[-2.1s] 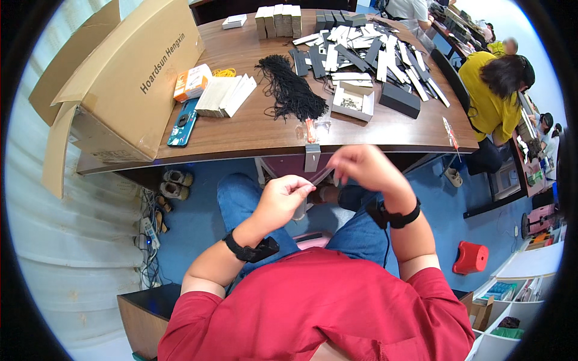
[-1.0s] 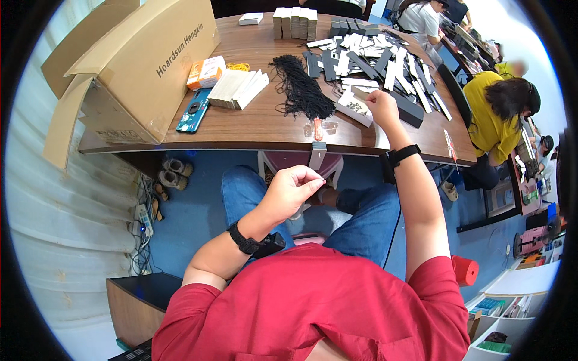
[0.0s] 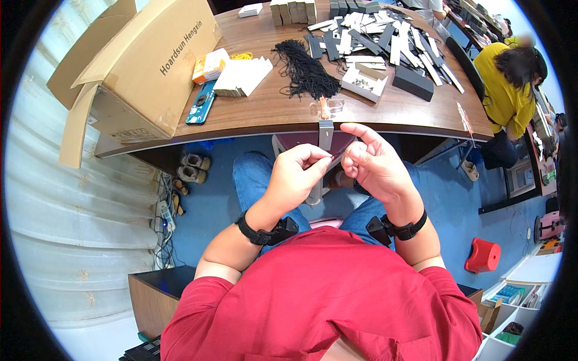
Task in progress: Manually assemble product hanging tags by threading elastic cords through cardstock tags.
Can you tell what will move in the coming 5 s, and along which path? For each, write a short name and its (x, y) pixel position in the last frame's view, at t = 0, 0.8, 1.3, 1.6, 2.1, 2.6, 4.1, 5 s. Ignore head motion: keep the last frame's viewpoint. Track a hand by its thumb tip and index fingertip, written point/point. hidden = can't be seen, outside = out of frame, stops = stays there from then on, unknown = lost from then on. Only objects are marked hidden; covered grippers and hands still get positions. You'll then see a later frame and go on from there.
thin black elastic cord: (332, 158) (335, 157) (334, 161) (312, 156) (318, 158) (322, 160) (332, 158) (333, 158)
left hand: (328, 161)/(331, 159) (331, 162)/(335, 159) (330, 159)/(331, 162) (310, 135)/(314, 137) (232, 114)/(235, 114) (319, 151)/(319, 152) (327, 158)/(326, 160) (328, 160)/(328, 162)
right hand: (354, 150)/(342, 128) (342, 156)/(331, 135) (335, 161)/(335, 157) (306, 187)/(296, 178) (348, 161)/(341, 162) (331, 174)/(323, 170) (337, 164)/(335, 150) (338, 162)/(333, 149)

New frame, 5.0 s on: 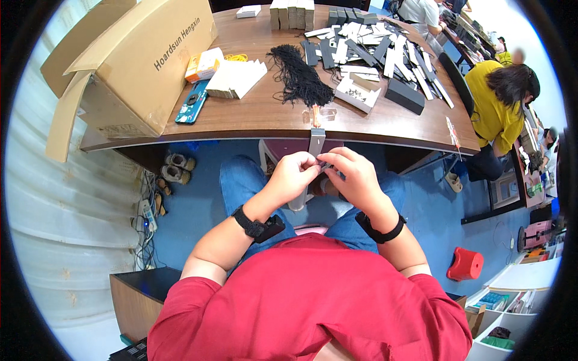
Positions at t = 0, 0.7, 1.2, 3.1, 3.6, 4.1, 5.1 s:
thin black elastic cord: (323, 166) (326, 166) (321, 165) (310, 173) (321, 168) (320, 165) (325, 172)
right hand: (329, 170)/(325, 158) (333, 165)/(333, 166) (324, 171)/(325, 171) (321, 171)/(329, 184) (321, 171)/(322, 171) (326, 167)/(326, 162) (330, 170)/(331, 169)

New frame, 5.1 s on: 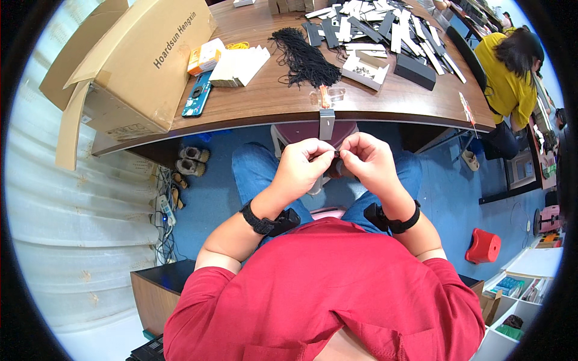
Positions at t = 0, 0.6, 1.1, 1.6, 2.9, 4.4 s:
left hand: (332, 155)/(337, 153) (334, 158)/(338, 154) (335, 161)/(338, 154) (334, 153)/(338, 149) (341, 161)/(346, 156) (330, 164)/(329, 167)
right hand: (341, 152)/(342, 151) (355, 146)/(351, 151) (344, 160)/(344, 158) (341, 162)/(347, 157) (364, 145)/(355, 148) (369, 174)/(378, 155)

